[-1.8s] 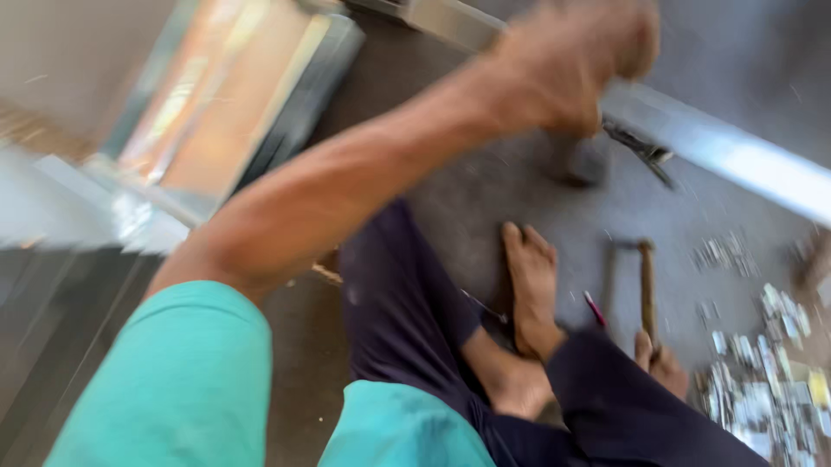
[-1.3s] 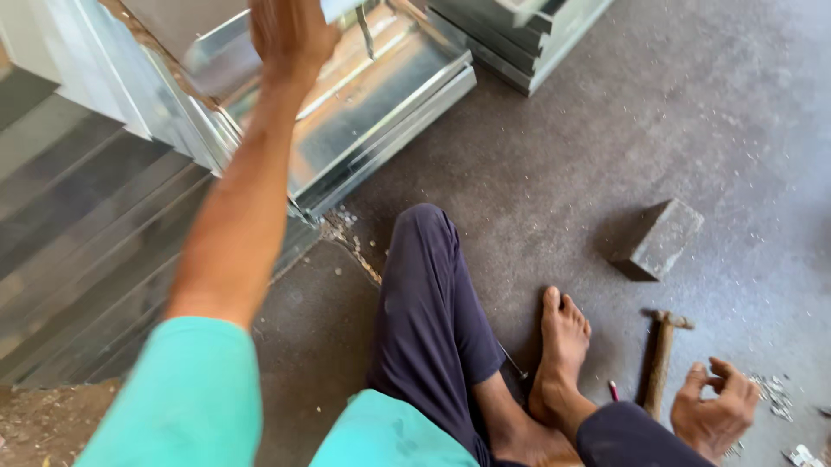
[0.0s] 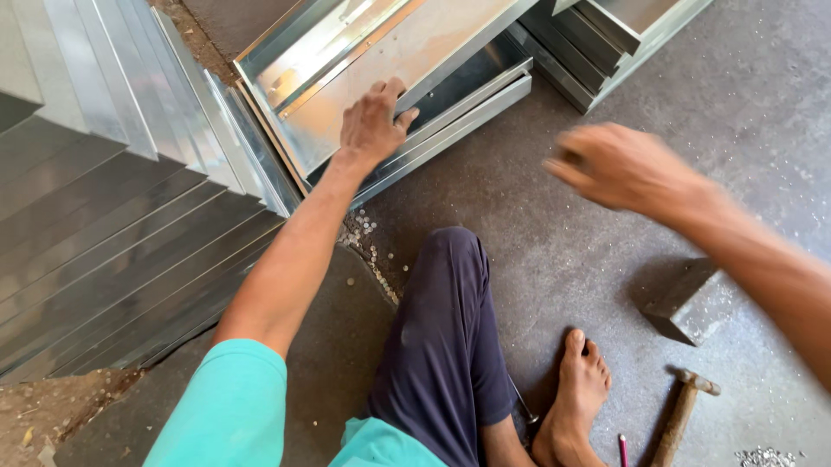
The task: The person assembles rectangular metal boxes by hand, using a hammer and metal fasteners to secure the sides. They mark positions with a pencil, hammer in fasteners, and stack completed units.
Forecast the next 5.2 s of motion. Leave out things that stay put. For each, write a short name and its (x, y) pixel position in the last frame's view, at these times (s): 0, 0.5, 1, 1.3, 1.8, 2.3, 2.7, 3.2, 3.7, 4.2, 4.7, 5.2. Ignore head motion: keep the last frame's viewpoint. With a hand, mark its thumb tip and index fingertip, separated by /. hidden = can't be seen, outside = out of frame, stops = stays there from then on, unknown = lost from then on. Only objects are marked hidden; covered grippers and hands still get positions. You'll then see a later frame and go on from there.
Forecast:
open shiny metal tray: (383, 52) (376, 51) (379, 56) (364, 71) (351, 60) (390, 71) stops
flat grey metal box lid: hidden hidden hidden hidden hidden hidden hidden outside (821, 337) outside (716, 360) (729, 362)
dark iron anvil block: (688, 302) (688, 302) (688, 302) (688, 302) (688, 302) (688, 302) (688, 302) (688, 302) (688, 302) (733, 338) hidden hidden
left hand: (417, 116)/(401, 90) (424, 99)/(395, 86) (438, 81)/(423, 66) (394, 111)/(393, 93) (378, 123)/(371, 101) (431, 176)/(430, 171) (622, 275)/(624, 253) (713, 289)/(689, 294) (772, 283)/(723, 284) outside (643, 341)/(634, 344) (636, 349)/(609, 347)
right hand: (558, 171)/(567, 165) (450, 82)/(454, 81) (443, 77)/(444, 96) (466, 83)/(473, 63) (456, 65)/(451, 37) (557, 25)/(571, 20) (586, 364)/(576, 388) outside outside (699, 338)/(774, 341) outside outside

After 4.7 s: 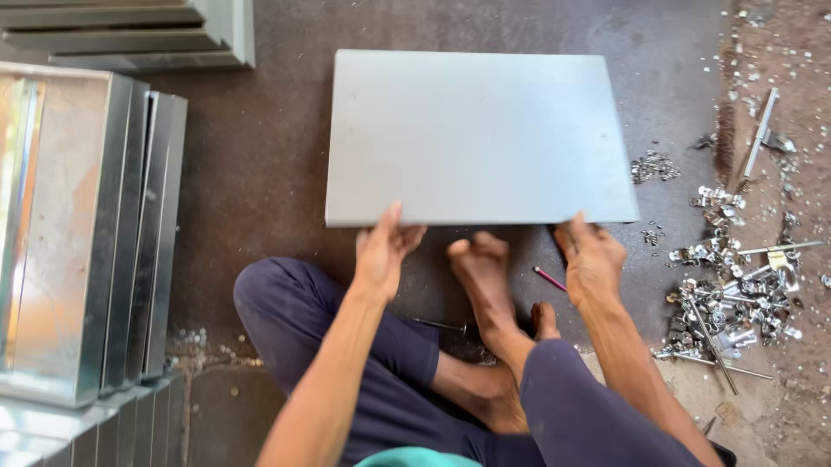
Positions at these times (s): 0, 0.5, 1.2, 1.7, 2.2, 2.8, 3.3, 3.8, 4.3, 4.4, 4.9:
wooden-handled hammer: (561, 239) (561, 239) (561, 239) (563, 245) (643, 326) (623, 347) stops
steel latch rod with hasp: hidden hidden hidden hidden hidden hidden hidden hidden hidden (786, 333) (559, 195)
small steel latch staple plate: hidden hidden (605, 313) (573, 274) (592, 261) (586, 283) (597, 271) (534, 210) (454, 133) stops
small steel rod bracket: hidden hidden hidden hidden hidden hidden hidden hidden (488, 189) (488, 189) (452, 213)
left hand: (395, 203)/(407, 202) (407, 207)/(409, 216) (620, 326)/(636, 316) (606, 276)/(610, 269) (607, 267)/(613, 249) (609, 276)/(608, 275) (630, 263)/(621, 273) (610, 236)/(606, 230) (459, 170)/(463, 154) (470, 190)/(470, 172) (449, 220)/(447, 203)
right hand: (567, 214)/(568, 205) (595, 253)/(596, 252) (657, 341)/(655, 338) (594, 282)/(607, 263) (640, 365)/(630, 362) (687, 344)/(677, 348) (715, 274)/(724, 271) (708, 320)/(716, 306) (581, 268)/(575, 250) (568, 261)/(561, 245) (554, 227)/(546, 221)

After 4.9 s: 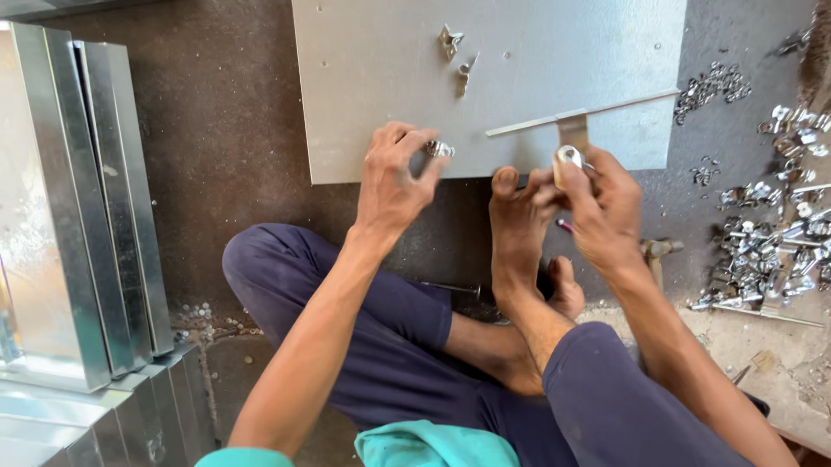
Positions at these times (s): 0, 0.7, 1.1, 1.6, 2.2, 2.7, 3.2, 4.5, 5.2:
pink marking pencil: (565, 226) (565, 226) (565, 226) (565, 226) (565, 226) (565, 226) (565, 226) (540, 142) (510, 143)
steel latch rod with hasp: (575, 119) (533, 129) (492, 189) (492, 197) (552, 57) (503, 117) (490, 124) hidden (488, 120)
small steel latch staple plate: (449, 42) (449, 42) (449, 42) (449, 42) (544, 124) (531, 152) (524, 138) (524, 123) (524, 123)
small steel rod bracket: (439, 149) (486, 161) (484, 211) (482, 217) (519, 61) (489, 138) (491, 147) hidden (481, 139)
small steel rod bracket: (465, 74) (465, 74) (490, 93) (490, 126) (572, 35) (514, 83) (488, 84) hidden (492, 57)
left hand: (437, 158)/(434, 137) (472, 134)/(466, 103) (474, 101)/(482, 73) (483, 149)/(485, 143) (519, 120)/(525, 106) (457, 175)/(462, 151) (484, 113)/(473, 94) unknown
right hand: (567, 163)/(558, 154) (553, 167)/(536, 161) (540, 189)/(522, 197) (537, 184)/(519, 195) (573, 108)/(557, 90) (532, 137)/(521, 121) (535, 148)/(522, 113) (540, 157)/(543, 144) (503, 148)/(505, 133)

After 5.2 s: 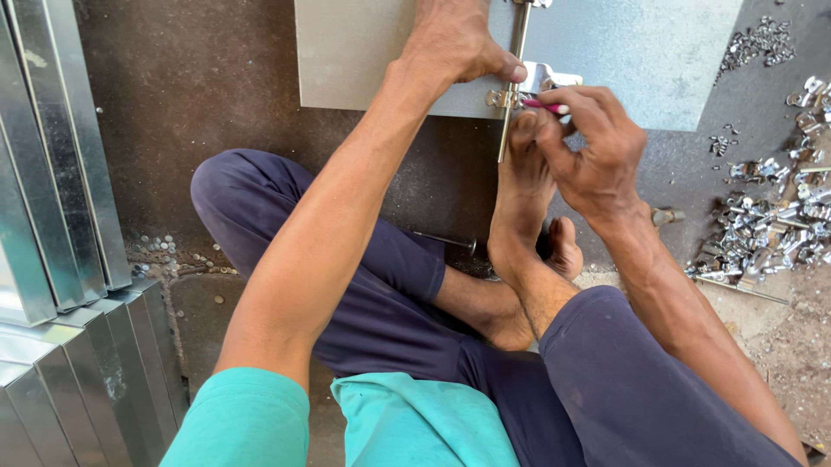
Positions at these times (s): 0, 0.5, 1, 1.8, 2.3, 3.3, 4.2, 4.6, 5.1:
pink marking pencil: (545, 106) (510, 97) outside outside (587, 109) (585, 102) (584, 75) (613, 176) (603, 176)
steel latch rod with hasp: (517, 78) (518, 65) (514, 69) (510, 71) (506, 73) (520, 71) (518, 65) (540, 58) (445, 140)
small steel latch staple plate: (562, 83) (562, 83) (562, 83) (562, 83) (562, 83) (561, 88) (560, 86) (577, 88) (635, 145)
small steel rod bracket: (506, 99) (504, 98) (509, 101) (510, 101) (505, 100) hidden hidden hidden (472, 158)
small steel rod bracket: (532, 3) outside outside outside outside outside outside outside (496, 88)
left hand: (522, 77)/(492, 25) (524, 71)/outside (515, 81)/outside (516, 82)/outside (511, 78)/outside (554, 103)/(559, 71) (551, 104)/(557, 71) (545, 54)/outside (448, 179)/(467, 146)
right hand: (536, 112)/(542, 95) (516, 105)/(517, 89) outside outside (604, 93)/(586, 98) (586, 109)/(589, 94) (595, 86)/(597, 72) (611, 186)/(636, 155) (623, 150)/(632, 145)

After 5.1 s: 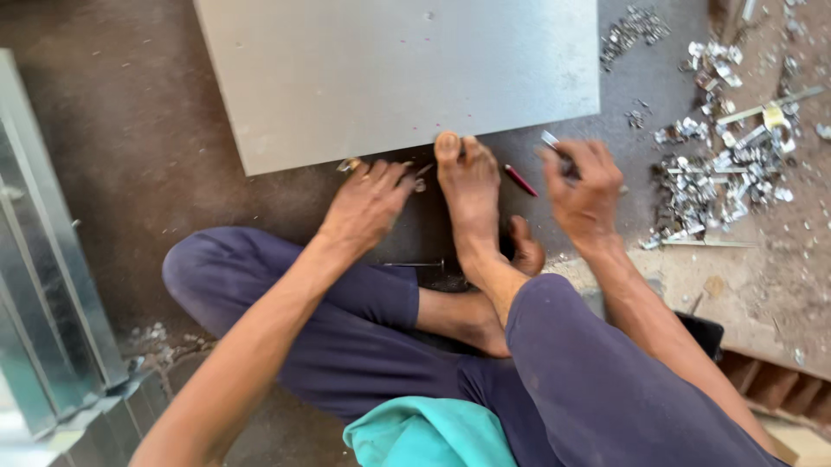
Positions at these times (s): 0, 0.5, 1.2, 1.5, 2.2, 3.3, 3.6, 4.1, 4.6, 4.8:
flat grey metal box lid: (405, 54) (441, 41) (437, 59) (452, 55) stops
wooden-handled hammer: (606, 269) (606, 269) (606, 269) (606, 269) (613, 204) (601, 173) (615, 169) (629, 175) (685, 190) (629, 178)
flat-headed steel punch: (414, 265) (414, 265) (414, 265) (414, 265) (448, 98) (468, 93) (466, 89) (492, 92) (503, 75) (492, 73)
small steel rod bracket: (418, 183) (431, 171) stops
small steel rod bracket: (410, 134) (376, 205) stops
left hand: (400, 207)/(409, 174) (304, 80)/(323, 94) (348, 159)/(364, 159) (395, 211)/(393, 206) (446, 112)/(445, 94) (461, 109)/(467, 85) (457, 105)/(462, 86) (484, 103)/(491, 85) (487, 97)/(497, 82) (495, 86)/(506, 70)
right hand: (543, 147)/(549, 141) (651, 41)/(644, 78) (596, 112)/(600, 126) (600, 147)/(600, 148) (605, 271)/(611, 241) (595, 232)/(589, 206) (597, 228)/(595, 194) (614, 243)/(613, 218) (608, 235)/(609, 209) (600, 237)/(601, 210)

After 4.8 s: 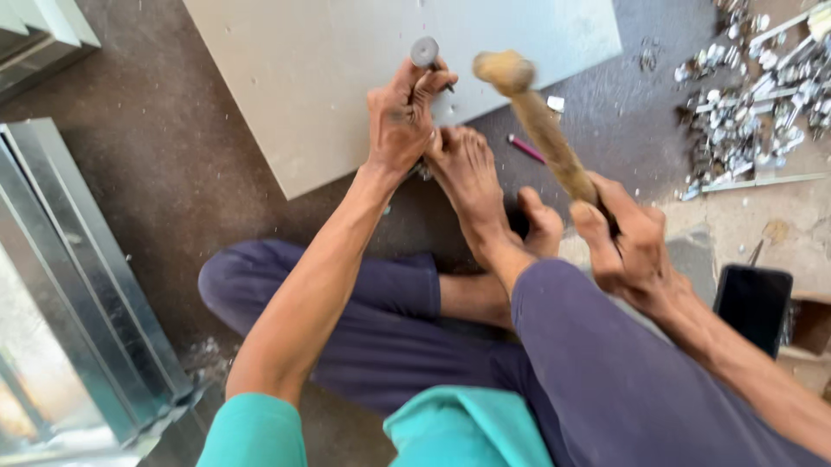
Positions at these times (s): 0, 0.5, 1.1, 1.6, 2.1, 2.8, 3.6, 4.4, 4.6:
wooden-handled hammer: (548, 143) (683, 106) (628, 114) (722, 130) (614, 103) (450, 90) (477, 56) (499, 41) (538, 29)
flat-headed steel punch: (430, 61) (487, 49) (486, 60) (500, 68) (461, 58) (238, 68) (359, 32) (387, 16) (394, 18)
left hand: (443, 72)/(447, 53) (480, 67)/(481, 40) (480, 72)/(487, 51) (495, 86)/(498, 68) (436, 77)/(439, 54) (280, 78)/(275, 62) (366, 53)/(359, 33) (390, 42)/(388, 29) (396, 41)/(392, 21)
right hand: (581, 202)/(581, 171) (638, 189)/(632, 177) (627, 192)/(621, 171) (654, 212)/(645, 211) (625, 166)/(616, 174) (498, 142)/(502, 133) (497, 129)/(496, 123) (538, 127)/(536, 121) (533, 118)/(534, 115)

